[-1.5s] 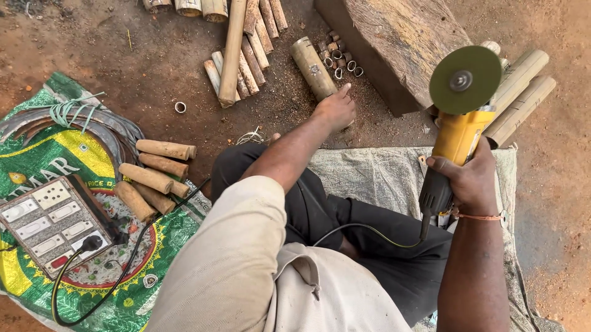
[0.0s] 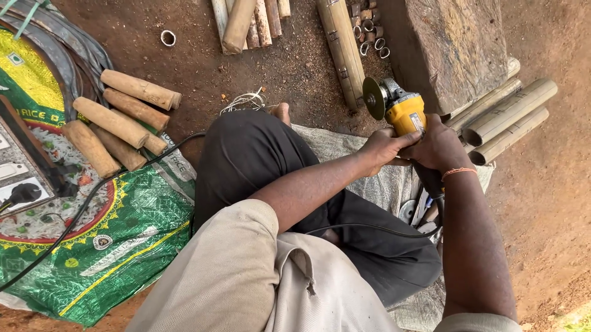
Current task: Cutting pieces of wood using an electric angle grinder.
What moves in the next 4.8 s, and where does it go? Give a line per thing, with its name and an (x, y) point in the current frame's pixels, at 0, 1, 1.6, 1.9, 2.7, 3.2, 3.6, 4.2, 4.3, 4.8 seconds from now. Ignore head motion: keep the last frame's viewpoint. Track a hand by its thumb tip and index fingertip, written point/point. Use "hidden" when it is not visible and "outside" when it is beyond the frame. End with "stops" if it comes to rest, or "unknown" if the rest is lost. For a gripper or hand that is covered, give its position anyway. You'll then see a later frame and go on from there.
yellow angle grinder: (407, 118) (406, 115) (407, 114) (407, 113) (407, 114) (409, 115) (408, 115) (418, 112) (425, 111) (406, 113)
left hand: (416, 135)/(411, 137) (414, 133)/(408, 136) (415, 131)/(411, 135) (415, 130)/(413, 137) (415, 130)/(412, 137) (417, 132)/(412, 137) (416, 132)/(410, 137) (425, 135)/(419, 135) (430, 134)/(421, 132) (415, 129)/(411, 135)
right hand: (402, 157)/(429, 126) (400, 156)/(428, 128) (402, 154)/(430, 126) (403, 155)/(430, 124) (404, 155)/(431, 126) (399, 158)/(431, 119) (401, 157)/(431, 121) (407, 151)/(437, 125) (411, 151)/(444, 123) (405, 145)/(432, 119)

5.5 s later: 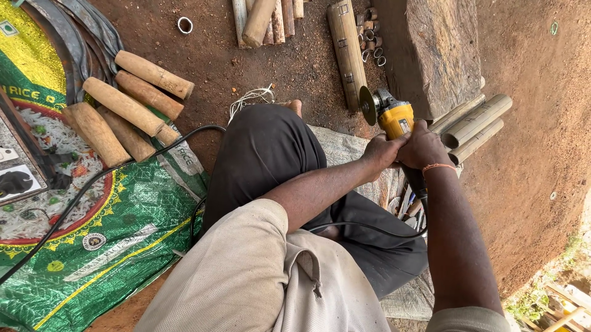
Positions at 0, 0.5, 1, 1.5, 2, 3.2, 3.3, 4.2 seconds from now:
yellow angle grinder: (397, 122) (398, 123) (401, 122) (401, 122) (402, 123) (404, 119) (404, 119) (439, 92)
left hand: (407, 136)/(402, 143) (406, 136)/(401, 144) (409, 135)/(405, 145) (410, 134)/(406, 144) (410, 135)/(406, 145) (414, 133)/(409, 142) (415, 133)/(409, 141) (446, 110)/(441, 112)
right hand: (396, 155)/(418, 133) (400, 156)/(420, 134) (401, 157)/(424, 132) (403, 156)/(425, 132) (403, 156)/(424, 134) (406, 152)/(426, 131) (407, 151)/(427, 130) (428, 122)/(445, 116)

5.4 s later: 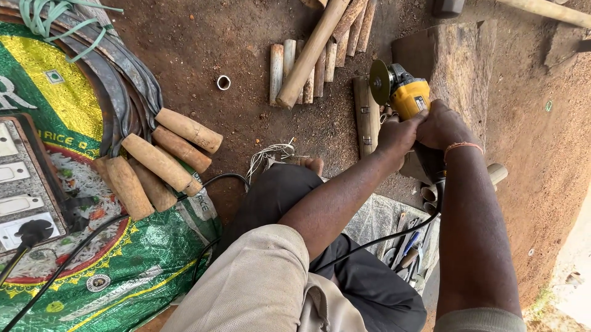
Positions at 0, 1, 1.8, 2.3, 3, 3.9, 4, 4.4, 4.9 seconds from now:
right hand: (415, 131)/(432, 117) (411, 132)/(429, 117) (411, 133)/(428, 117) (411, 134)/(429, 118) (413, 131)/(430, 117) (410, 130)/(429, 115) (411, 131)/(429, 116) (401, 134)/(425, 116) (417, 134)/(431, 118)

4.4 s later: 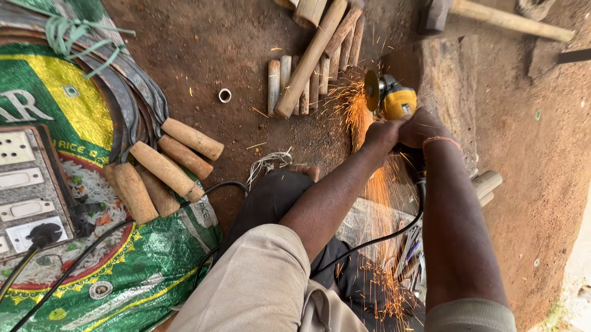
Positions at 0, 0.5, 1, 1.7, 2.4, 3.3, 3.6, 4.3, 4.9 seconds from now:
yellow angle grinder: (401, 105) (407, 105) (402, 105) (401, 109) (402, 110) (402, 110) (403, 109) (431, 118) (455, 259)
left hand: (410, 117)/(405, 125) (420, 119)/(407, 121) (414, 120)/(396, 123) (411, 120)/(394, 125) (412, 121)/(394, 130) (413, 122)/(396, 129) (415, 120)/(398, 126) (435, 136)/(414, 132) (349, 127)/(351, 117)
right hand: (395, 139)/(419, 121) (411, 138)/(424, 122) (400, 139)/(416, 123) (399, 145)/(416, 125) (401, 148)/(416, 127) (401, 150)/(416, 129) (403, 147)/(417, 126) (417, 149)/(431, 140) (440, 270)/(436, 247)

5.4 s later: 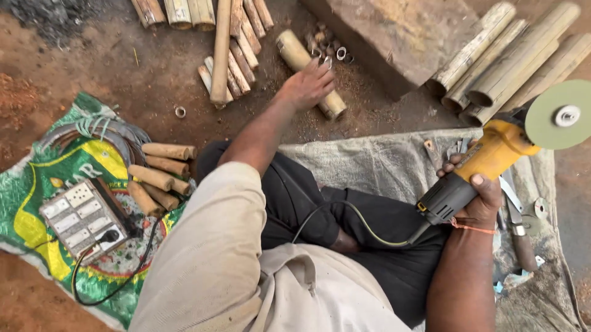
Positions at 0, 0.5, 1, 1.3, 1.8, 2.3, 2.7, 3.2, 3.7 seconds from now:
yellow angle grinder: (491, 155) (480, 155) (475, 155) (478, 156) (475, 149) (473, 148) (470, 146) (466, 141) (468, 140)
marked tan tube: (311, 75) (309, 69) (307, 71) (309, 71) (324, 105) (324, 111) (334, 82) (329, 82) (325, 82)
left hand: (309, 92)/(323, 86) (302, 90)/(335, 74) (300, 92)/(325, 80) (302, 85)/(325, 78) (313, 116)/(327, 87) (287, 110)/(301, 86) (298, 90)/(309, 60) (295, 89)/(303, 82) (314, 94)/(322, 69)
right hand: (475, 177)/(471, 149) (464, 179)/(461, 151) (461, 177)/(456, 152) (466, 179)/(459, 153) (464, 173)/(457, 148) (460, 168)/(455, 146) (456, 168)/(452, 145) (454, 163)/(448, 141) (455, 161)/(449, 138)

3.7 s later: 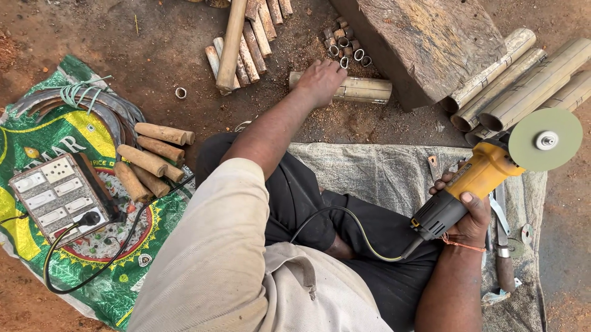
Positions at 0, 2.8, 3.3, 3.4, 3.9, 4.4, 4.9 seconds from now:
yellow angle grinder: (481, 174) hidden hidden hidden (581, 221) outside outside
marked tan tube: (341, 88) outside stops
marked tan tube: (536, 85) (536, 85) (536, 85) (536, 85) (536, 85) (536, 85) outside
left hand: (328, 99)/(340, 75) outside (303, 193)/(271, 139) (324, 207)/(305, 160) (379, 228)/(372, 197) (549, 112)/(529, 70) (564, 104)/(543, 96)

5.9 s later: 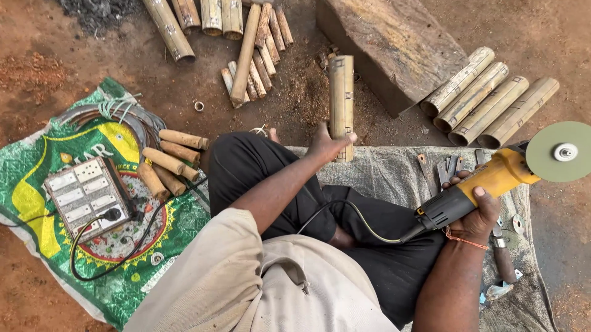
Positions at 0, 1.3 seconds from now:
yellow angle grinder: (494, 177) (497, 160)
marked tan tube: (342, 108) (329, 76)
left hand: (356, 142)/(333, 121) (331, 129)/(345, 108)
right hand: (477, 190)/(477, 170) (483, 168)/(479, 151)

